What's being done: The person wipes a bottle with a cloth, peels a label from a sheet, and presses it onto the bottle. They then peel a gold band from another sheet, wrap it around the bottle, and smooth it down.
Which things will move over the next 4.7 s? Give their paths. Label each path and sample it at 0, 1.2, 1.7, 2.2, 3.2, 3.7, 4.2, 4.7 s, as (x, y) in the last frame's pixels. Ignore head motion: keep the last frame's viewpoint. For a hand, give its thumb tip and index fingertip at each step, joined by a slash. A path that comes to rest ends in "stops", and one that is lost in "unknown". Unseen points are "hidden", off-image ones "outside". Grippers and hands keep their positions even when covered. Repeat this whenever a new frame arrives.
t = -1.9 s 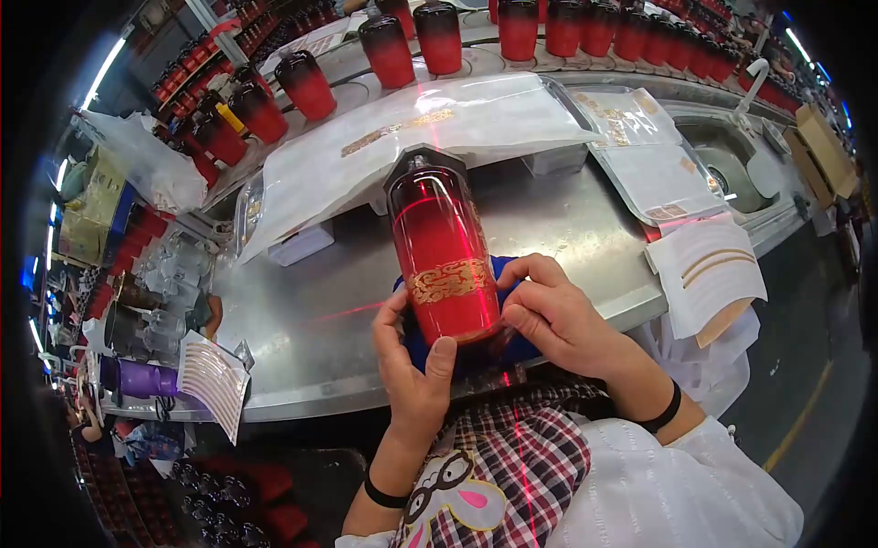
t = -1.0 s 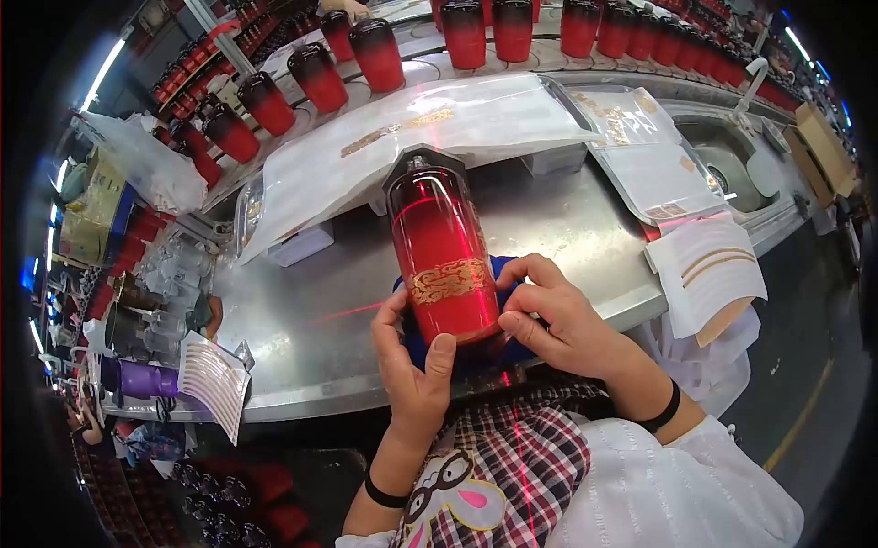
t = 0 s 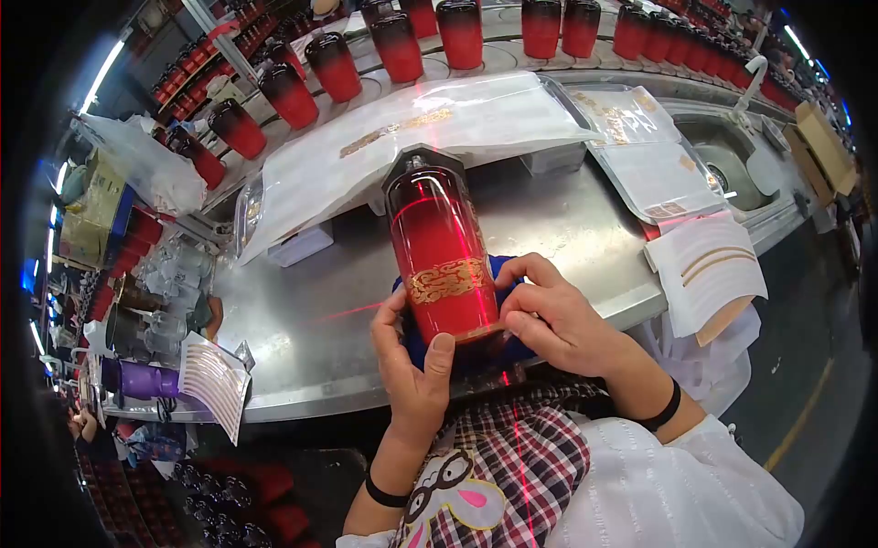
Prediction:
thin gold band: (477, 332) (472, 334) (471, 334) (490, 328) (485, 332) (500, 329) stops
left hand: (444, 332)/(402, 291) (441, 332)/(403, 289) (441, 333)/(403, 290) (460, 368)/(470, 367) (456, 349)/(445, 336) (458, 366)/(469, 368) (458, 330)/(428, 305) (462, 329)/(426, 302)
right hand: (510, 326)/(514, 321) (495, 332)/(512, 321) (496, 329)/(509, 322) (509, 317)/(514, 319) (519, 334)/(534, 323) (538, 325)/(549, 321) stops

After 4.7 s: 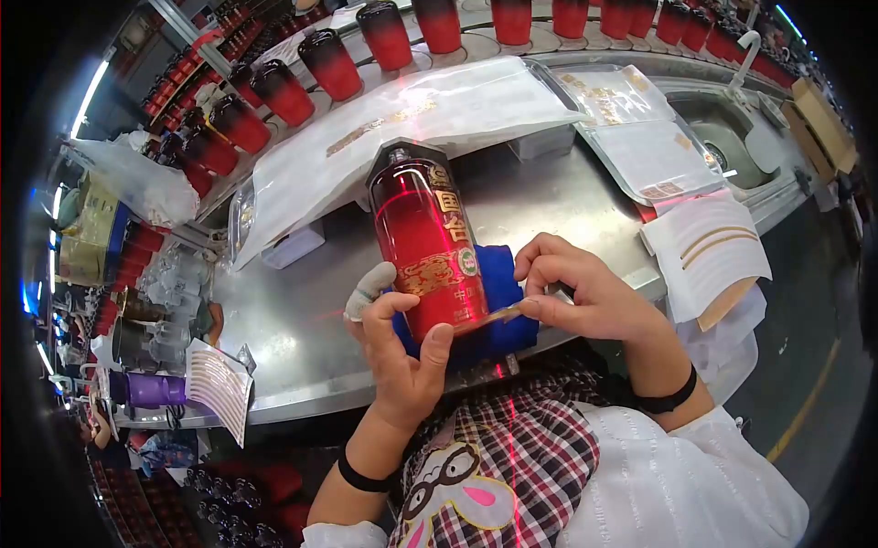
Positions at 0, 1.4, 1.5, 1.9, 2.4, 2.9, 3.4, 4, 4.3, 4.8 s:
thin gold band: (483, 322) (465, 325) (466, 326) (465, 327) (450, 333) (447, 334) (447, 334) (480, 321) (493, 318) (486, 323)
left hand: (448, 324)/(410, 297) (417, 332)/(389, 293) (424, 330)/(390, 292) (420, 329)/(391, 293) (420, 329)/(391, 294) (415, 333)/(385, 299) (429, 367)/(430, 366) (451, 366)/(459, 365) (461, 355)/(473, 356) (446, 357)/(455, 360)
right hand: (525, 315)/(542, 305) (519, 318)/(529, 308) (518, 319)/(529, 310) (513, 321)/(523, 311) (475, 332)/(501, 309) (469, 331)/(500, 307) (473, 331)/(500, 305) (507, 324)/(518, 315) (512, 327)/(522, 317) (521, 330)/(534, 317)

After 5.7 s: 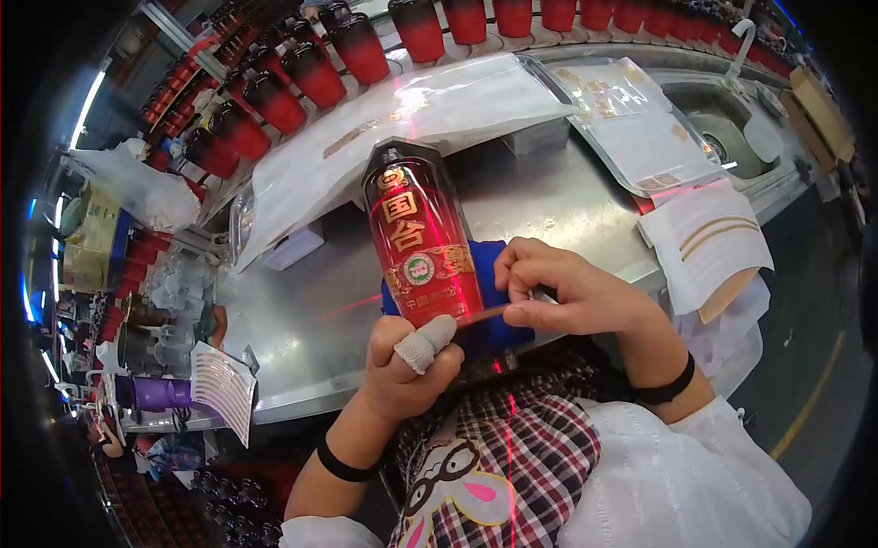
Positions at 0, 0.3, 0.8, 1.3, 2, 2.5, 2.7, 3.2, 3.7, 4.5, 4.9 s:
thin gold band: (480, 316) (483, 315) (482, 315) (476, 319) (474, 319) (476, 317) (480, 314) (478, 318) (476, 318) (478, 317) (460, 325)
left hand: (446, 354)/(454, 355) (451, 348)/(463, 350) (454, 352)/(463, 354) (447, 354)/(455, 355) (446, 353)/(452, 354) (450, 349)/(463, 350) (454, 346)/(470, 348) (454, 350)/(461, 352) (454, 350)/(459, 350) (464, 330)/(460, 316) (469, 325)/(424, 274)
right hand: (511, 324)/(529, 311) (505, 321)/(523, 311) (507, 317)/(514, 304) (506, 317)/(512, 307) (501, 317)/(519, 310) (500, 316)/(507, 305) (499, 316)/(506, 306) (498, 316)/(505, 306) (495, 317)/(505, 306) (498, 317)/(514, 306) (497, 317)/(512, 306)

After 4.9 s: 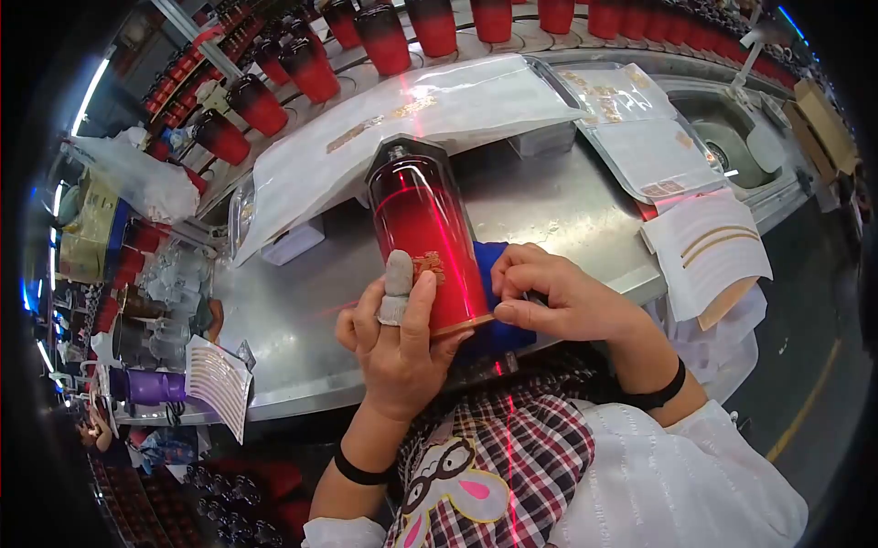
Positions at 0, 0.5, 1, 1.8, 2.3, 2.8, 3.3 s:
left hand: (473, 327)/(429, 275) (466, 332)/(415, 281) (453, 351)/(446, 336) (458, 322)/(425, 283) (461, 322)/(410, 276) (462, 321)/(406, 272) (460, 337)/(393, 280)

